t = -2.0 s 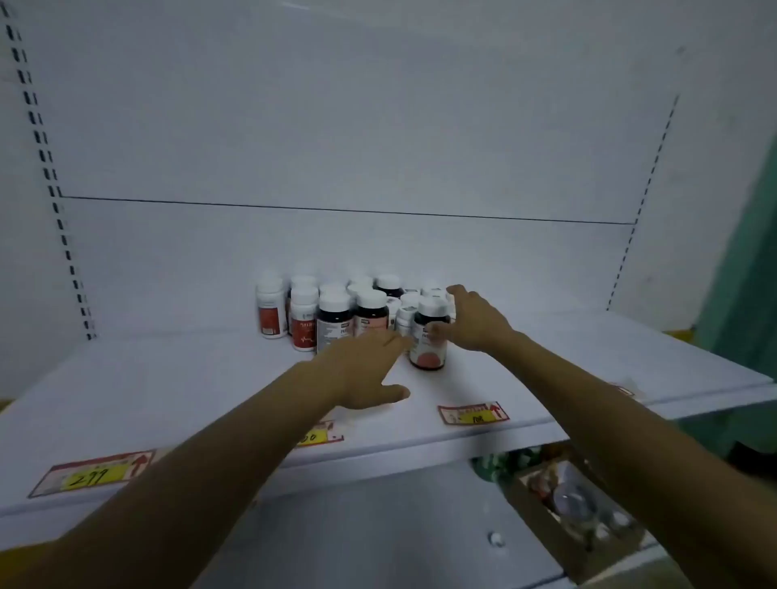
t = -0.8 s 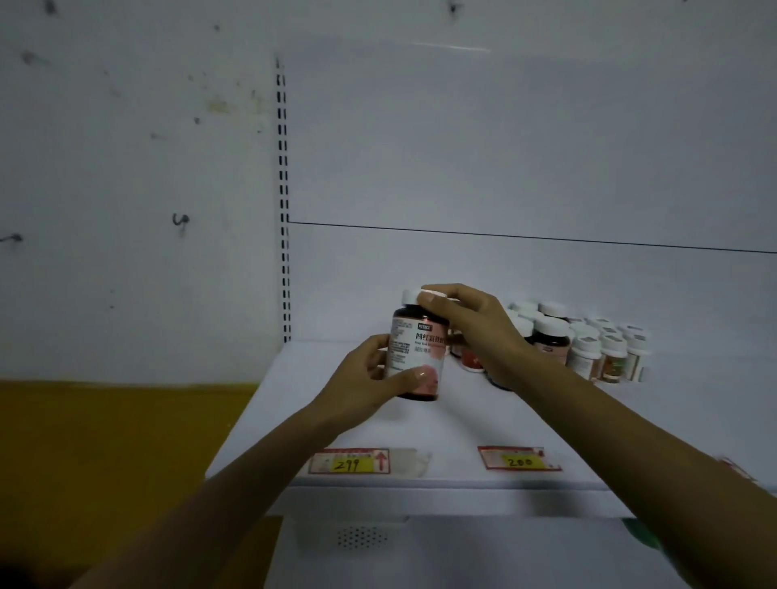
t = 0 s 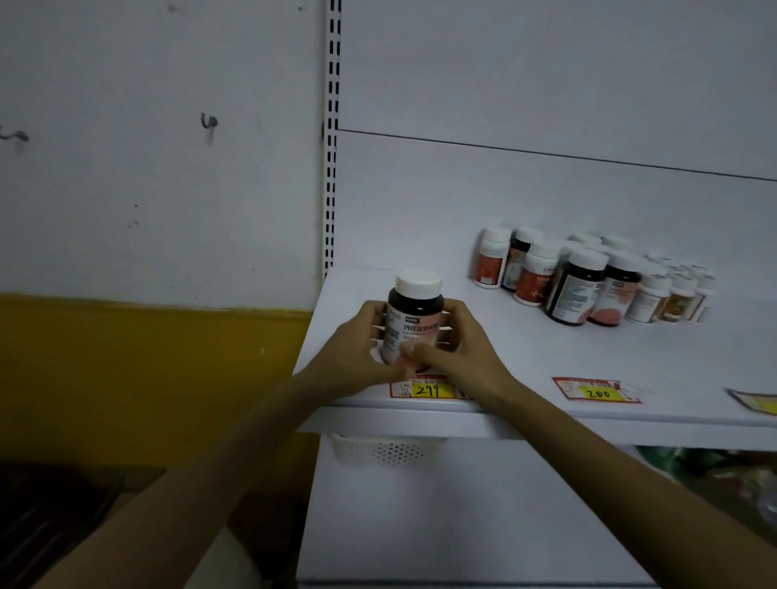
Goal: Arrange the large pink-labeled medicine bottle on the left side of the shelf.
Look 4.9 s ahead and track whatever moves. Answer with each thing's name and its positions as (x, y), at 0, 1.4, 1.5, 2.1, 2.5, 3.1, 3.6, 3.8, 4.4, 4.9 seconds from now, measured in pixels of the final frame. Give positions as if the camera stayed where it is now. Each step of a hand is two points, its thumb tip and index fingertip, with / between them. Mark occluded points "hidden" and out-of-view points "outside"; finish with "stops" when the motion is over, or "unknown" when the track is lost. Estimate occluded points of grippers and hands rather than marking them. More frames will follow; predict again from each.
large dark bottle with pink label: (577, 287) (583, 287) (578, 289) (616, 286) (592, 285) (488, 306) (464, 322) stops
left hand: (413, 364)/(400, 308) (597, 332)/(551, 295) (594, 328)/(549, 296) (667, 314)/(609, 275) (618, 306)/(588, 282) (462, 335)/(367, 276) (432, 356)/(394, 324) (431, 359)/(391, 322) (444, 354)/(408, 290) (656, 330)/(622, 275)
right hand: (406, 344)/(423, 305) (603, 258)/(591, 232) (592, 264)/(581, 242) (649, 236)/(637, 237) (638, 288)/(586, 276) (493, 326)/(487, 296) (450, 357)/(463, 308) (450, 361)/(462, 316) (485, 333)/(505, 280) (635, 316)/(634, 292)

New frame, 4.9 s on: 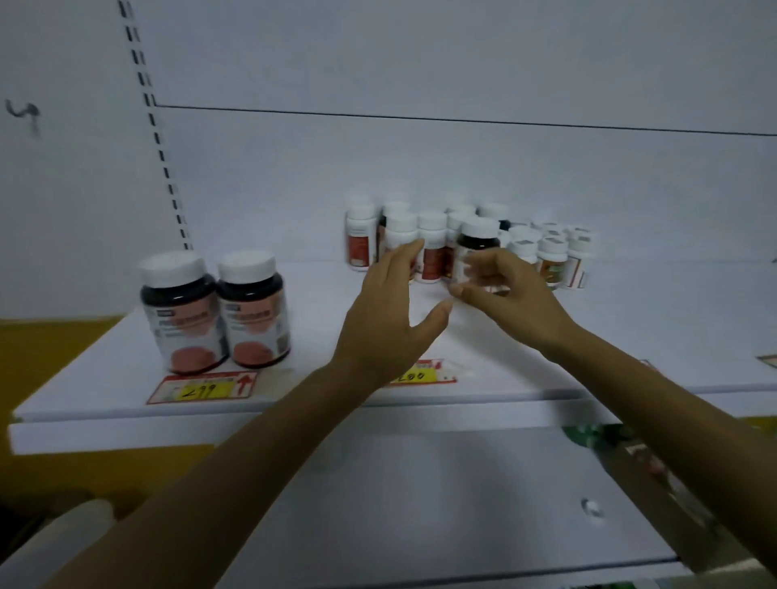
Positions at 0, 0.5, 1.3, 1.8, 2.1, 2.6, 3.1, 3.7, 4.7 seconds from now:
large dark bottle with pink label: (477, 251) (479, 256) (473, 197) (533, 185) (534, 181) (506, 185) (371, 215) (214, 243) (209, 254)
left hand: (452, 299)/(423, 240) (494, 286)/(463, 257) (493, 221)/(448, 208) (545, 219)/(504, 184) (553, 222)/(507, 203) (515, 231)/(468, 208) (356, 210)/(315, 185) (177, 281)/(175, 243) (231, 206)/(232, 180)
right hand: (452, 285)/(460, 259) (492, 294)/(499, 271) (481, 234)/(484, 192) (515, 195)/(501, 183) (531, 185)/(500, 182) (522, 135)/(487, 156) (360, 176)/(361, 170) (205, 241)/(210, 228) (241, 203)/(257, 197)

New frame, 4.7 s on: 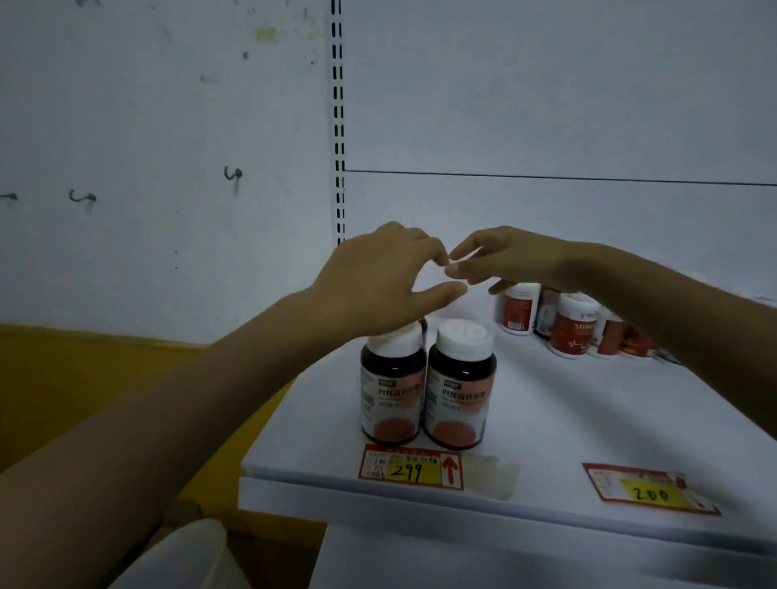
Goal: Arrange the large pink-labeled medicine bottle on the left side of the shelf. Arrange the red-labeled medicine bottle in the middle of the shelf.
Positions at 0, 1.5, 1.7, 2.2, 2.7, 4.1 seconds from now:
white bottle with red label: hidden (640, 337) (638, 358) (640, 387) (624, 390) (623, 399)
left hand: (469, 281)/(454, 250) (670, 361)/(613, 311) (678, 402)/(613, 345) (666, 429)/(608, 365) (644, 441)/(603, 377) outside
right hand: (446, 269)/(447, 260) (655, 265)/(631, 280) (653, 369)/(622, 357) (643, 413)/(628, 380) (629, 428)/(624, 378) outside/(767, 314)

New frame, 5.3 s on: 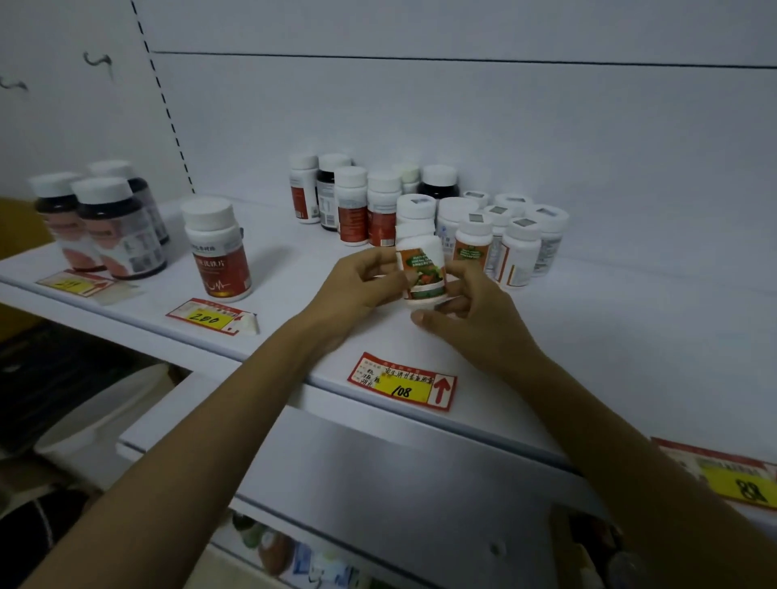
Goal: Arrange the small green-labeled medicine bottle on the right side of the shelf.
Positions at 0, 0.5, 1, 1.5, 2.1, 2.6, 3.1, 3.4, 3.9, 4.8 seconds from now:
small bottle with green-orange label: (421, 264) (426, 267) (468, 244) (740, 374) (713, 398) stops
small bottle with green-orange label: (472, 242) (472, 242) (472, 242) (472, 242) (472, 242) (472, 242) (471, 250) (451, 211) (477, 196) outside
left hand: (411, 276)/(417, 261) (419, 283)/(419, 262) (457, 270)/(450, 224) (729, 401)/(711, 340) (692, 368)/(651, 315) (519, 295)/(497, 267) (450, 262)/(439, 232) (460, 224)/(453, 184) (478, 210)/(468, 178) outside
right hand: (412, 309)/(435, 263) (413, 303)/(433, 277) (440, 288)/(473, 241) (715, 426)/(714, 360) (765, 399)/(748, 329) (538, 258)/(544, 226) (448, 228)/(477, 209) (440, 176)/(469, 189) (458, 145)/(486, 174) outside

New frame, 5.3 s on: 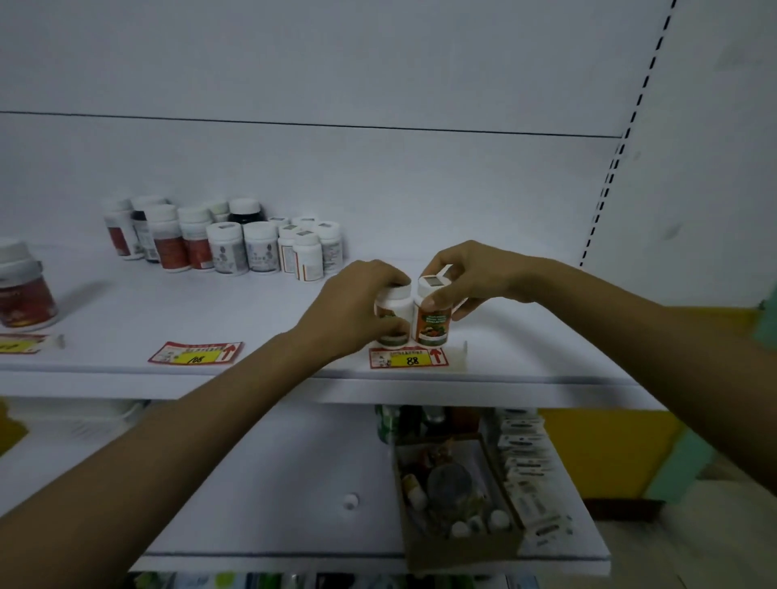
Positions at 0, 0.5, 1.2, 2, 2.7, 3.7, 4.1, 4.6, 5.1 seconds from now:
small bottle with green-orange label: (308, 256) (308, 256) (306, 255) (274, 251) (364, 258) (389, 276) (386, 293) stops
small bottle with green-orange label: (289, 249) (289, 249) (289, 249) (289, 249) (289, 249) (289, 249) (289, 249) (291, 251) (275, 261)
left hand: (409, 323)/(407, 277) (389, 266)/(381, 242) (255, 260)/(256, 252) (274, 270)/(268, 246) (348, 234)/(356, 245) (378, 258)/(391, 264) (326, 230)/(341, 245) (262, 248)/(271, 247) (259, 246)/(256, 228)
right hand: (428, 303)/(425, 287) (393, 228)/(405, 228) (278, 235)/(300, 225) (260, 229)/(257, 220) (344, 225)/(367, 232) (373, 262)/(392, 269) (332, 227)/(350, 232) (269, 237)/(279, 218) (272, 242)/(273, 234)

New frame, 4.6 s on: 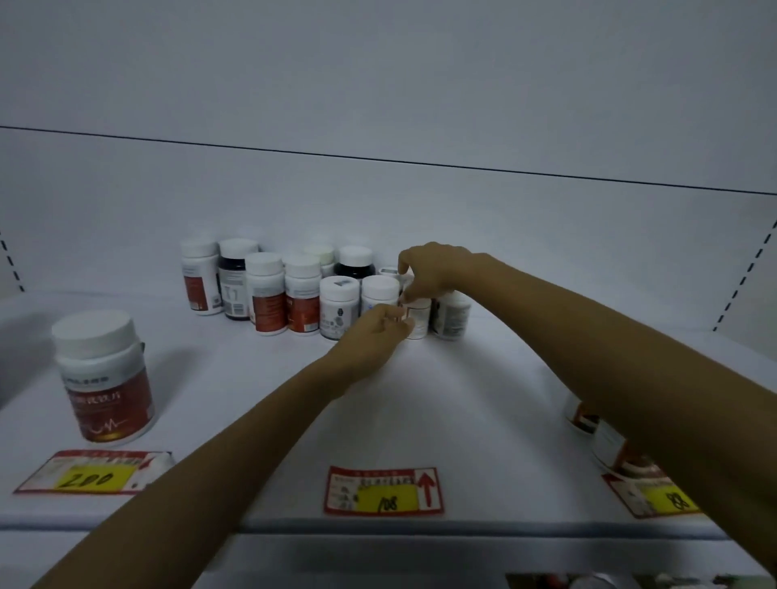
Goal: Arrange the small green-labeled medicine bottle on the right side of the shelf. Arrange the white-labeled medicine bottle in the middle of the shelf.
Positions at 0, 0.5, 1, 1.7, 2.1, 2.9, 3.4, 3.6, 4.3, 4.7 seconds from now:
small bottle with green-orange label: (418, 313) (411, 329) (414, 314) (482, 296) (624, 341) (639, 368) stops
white bottle with white label: (452, 316) (452, 316) (452, 316) (452, 316) (452, 316) (452, 316) (452, 316) (452, 316) (451, 329) (412, 325)
left hand: (409, 317)/(408, 312) (405, 314)/(391, 288) (424, 331)/(408, 303) (421, 311)/(406, 293) (563, 319)/(562, 325) (575, 334)/(581, 336) (503, 306)/(511, 317) (453, 319)/(456, 329) (436, 346)/(413, 314) (444, 359)/(414, 307)
right hand: (402, 298)/(404, 273) (409, 306)/(407, 295) (434, 290)/(417, 275) (484, 264)/(497, 270) (613, 311)/(630, 318) (630, 344)/(633, 355) (537, 297)/(532, 302) (476, 284)/(477, 282) (451, 317)/(435, 294) (409, 338)/(408, 280)

